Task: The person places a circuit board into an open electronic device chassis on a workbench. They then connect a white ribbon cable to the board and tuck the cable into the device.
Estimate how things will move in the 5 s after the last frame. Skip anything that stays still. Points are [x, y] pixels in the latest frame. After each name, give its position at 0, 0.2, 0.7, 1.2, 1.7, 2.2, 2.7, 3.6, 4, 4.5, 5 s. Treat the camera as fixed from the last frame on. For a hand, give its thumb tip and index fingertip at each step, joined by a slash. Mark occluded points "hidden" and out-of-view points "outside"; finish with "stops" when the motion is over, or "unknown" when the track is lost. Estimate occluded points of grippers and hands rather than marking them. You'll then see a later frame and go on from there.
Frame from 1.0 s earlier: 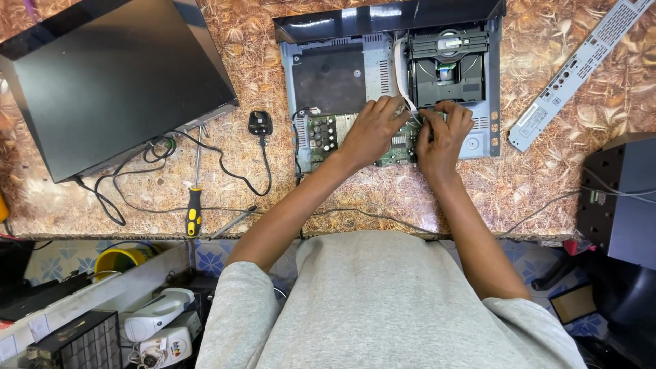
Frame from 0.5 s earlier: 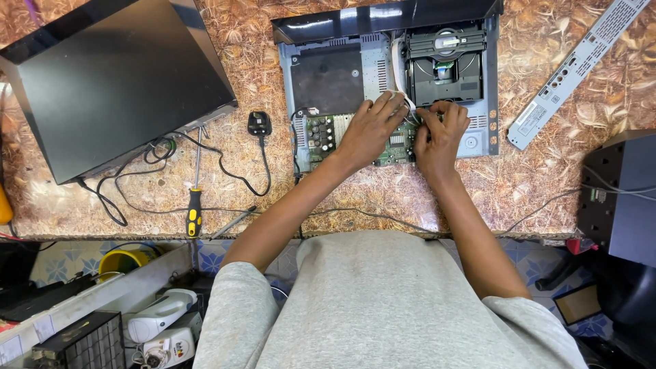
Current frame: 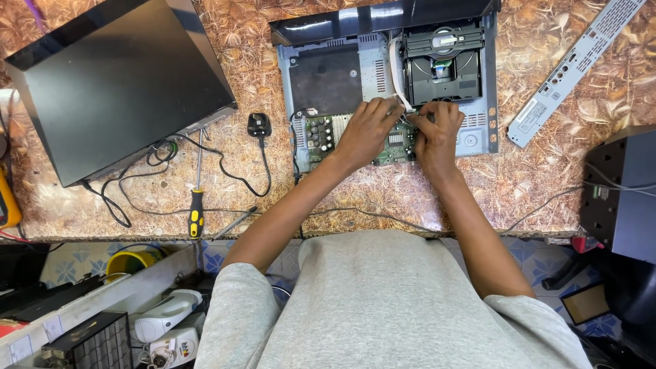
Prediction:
right hand: [425, 121]/[410, 124] [425, 121]/[409, 125] [433, 120]/[415, 115] [428, 119]/[414, 113] [410, 111]/[412, 113] [409, 110]/[412, 113] [411, 115]/[411, 116] [408, 126]/[408, 118] stops

